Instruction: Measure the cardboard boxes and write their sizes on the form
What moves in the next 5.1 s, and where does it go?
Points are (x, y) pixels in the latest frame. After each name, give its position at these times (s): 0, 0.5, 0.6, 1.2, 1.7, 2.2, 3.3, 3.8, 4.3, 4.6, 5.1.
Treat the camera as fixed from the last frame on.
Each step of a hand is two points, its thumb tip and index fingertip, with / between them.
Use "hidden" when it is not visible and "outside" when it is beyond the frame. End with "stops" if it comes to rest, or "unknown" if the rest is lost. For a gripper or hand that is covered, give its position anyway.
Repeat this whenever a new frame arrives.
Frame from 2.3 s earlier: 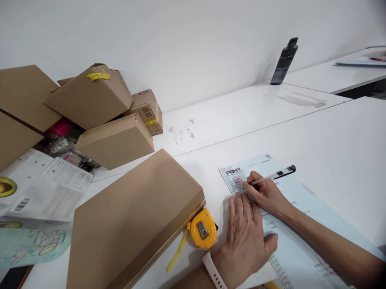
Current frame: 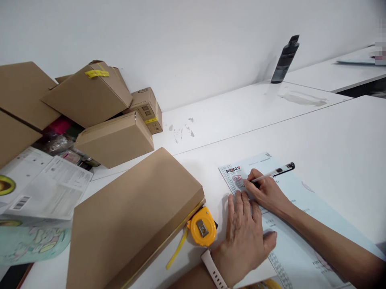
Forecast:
black and clear pen: (271, 174) (272, 174) (272, 174) (272, 173) (272, 173) (265, 189) (262, 215) stops
yellow tape measure: (203, 228) (203, 228) (203, 228) (203, 228) (203, 228) (203, 228) outside outside outside outside (65, 248)
flat cardboard box with yellow tape: (134, 219) (134, 219) (134, 219) (134, 219) (134, 219) (134, 219) (134, 219) (134, 219) (134, 219) (134, 219) (166, 215)
left hand: (278, 231)/(253, 199) (278, 232)/(254, 200) (278, 231)/(253, 200) (277, 231)/(253, 200) (278, 232)/(253, 199) (276, 231)/(257, 203) outside/(210, 280) outside outside outside (14, 276)/(53, 239)
right hand: (244, 180)/(251, 187) (244, 180)/(251, 186) (244, 180)/(251, 186) (244, 180)/(253, 187) (244, 180)/(252, 186) (255, 174)/(243, 170) outside (212, 138)/(225, 152) (164, 152)/(177, 161) (154, 163)/(168, 170) (183, 164)/(183, 169)

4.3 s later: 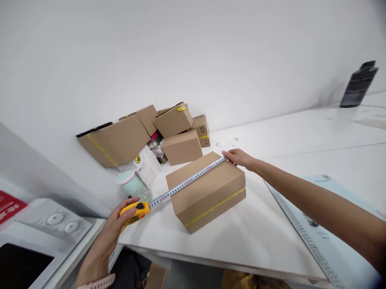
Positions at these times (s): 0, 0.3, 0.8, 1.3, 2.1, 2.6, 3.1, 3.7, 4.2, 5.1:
yellow tape measure: (135, 212) (150, 203) (164, 191) (183, 168) (185, 172) (174, 187) (173, 187) (170, 187) (271, 246) (273, 242)
flat cardboard box with yellow tape: (206, 191) (206, 191) (220, 190) (235, 189) (239, 189) (234, 189) (232, 188) (231, 192) stops
left hand: (137, 204)/(140, 200) (150, 197)/(153, 194) (164, 183)/(167, 181) (182, 159)/(185, 157) (187, 161)/(191, 165) (175, 178)/(183, 175) (176, 180)/(183, 179) (175, 184)/(181, 176) (264, 245)/(267, 231) (246, 216)/(260, 216)
right hand: (221, 153)/(229, 160) (214, 158)/(222, 165) (235, 160)/(232, 168) (260, 162)/(259, 165) (260, 162)/(257, 166) (251, 162)/(248, 166) (249, 161)/(245, 167) (248, 152)/(262, 165) (214, 157)/(228, 159) (214, 159)/(228, 159)

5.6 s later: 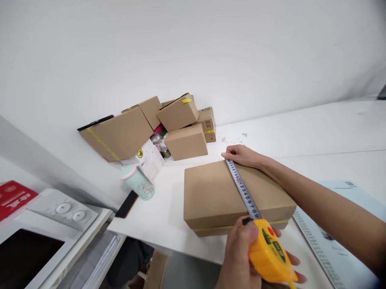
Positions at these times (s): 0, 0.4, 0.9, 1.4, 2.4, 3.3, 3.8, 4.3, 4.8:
black and clear pen: (326, 234) (326, 234) (326, 234) (326, 234) (326, 234) (326, 234) (326, 234) (326, 234) (315, 205)
yellow tape measure: (270, 250) (163, 261) (168, 219) (230, 239) (245, 236) (245, 254) (256, 268) (267, 282) (259, 250)
flat cardboard box with yellow tape: (236, 198) (236, 198) (237, 191) (228, 174) (227, 173) (228, 182) (217, 180) stops
left hand: (249, 225)/(264, 228) (151, 258)/(160, 231) (151, 211)/(167, 197) (226, 249)/(230, 224) (253, 239)/(246, 222) (244, 248)/(245, 243) unknown

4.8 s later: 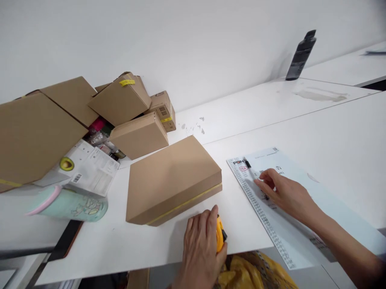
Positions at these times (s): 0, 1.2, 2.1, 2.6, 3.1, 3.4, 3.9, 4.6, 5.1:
black and clear pen: (256, 177) (262, 162) (273, 160) (273, 161) (272, 160) (272, 160) (272, 158) stops
yellow tape measure: (220, 234) (205, 206) stops
left hand: (213, 241)/(217, 207) (280, 219)/(257, 186) (277, 216)/(257, 185) (277, 215)/(257, 185) unknown
right hand: (256, 181)/(263, 184) (250, 157)/(245, 159) (244, 166)/(257, 175) (246, 168)/(257, 177) stops

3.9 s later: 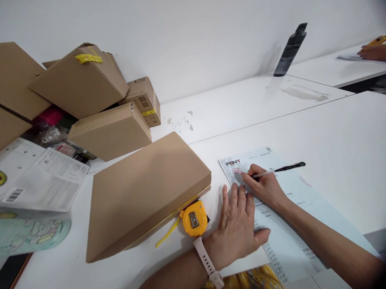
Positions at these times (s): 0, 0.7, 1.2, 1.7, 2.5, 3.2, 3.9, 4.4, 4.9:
black and clear pen: (276, 170) (274, 171) (276, 171) (276, 170) (277, 170) (268, 188) (270, 220) stops
yellow tape measure: (194, 218) (194, 218) (194, 218) (194, 218) (194, 218) (194, 218) (198, 216) (208, 282) (6, 285)
right hand: (241, 173)/(252, 182) (241, 174)/(251, 181) (241, 173)/(252, 181) (242, 173)/(253, 181) (243, 174)/(253, 180) (252, 169)/(244, 165) (250, 166)/(241, 165) (233, 264)/(230, 271) (200, 132)/(208, 143)

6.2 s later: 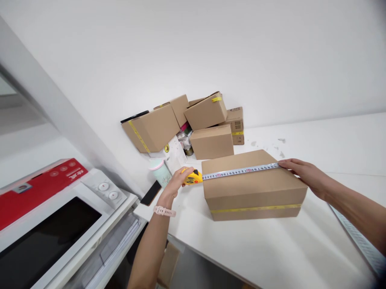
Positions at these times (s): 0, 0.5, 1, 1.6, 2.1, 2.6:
yellow tape measure: (192, 177) (192, 177) (275, 253) (308, 250) (301, 251) (207, 230)
left hand: (195, 169)/(195, 169) (195, 169)/(195, 171) (294, 275)/(275, 241) (305, 231)/(296, 231) (299, 237)/(296, 232) (203, 224)/(199, 211)
right hand: (277, 162)/(277, 167) (280, 161)/(284, 170) (247, 146)/(251, 151) (239, 154)/(242, 157) (241, 145)/(244, 152) (308, 170)/(284, 167)

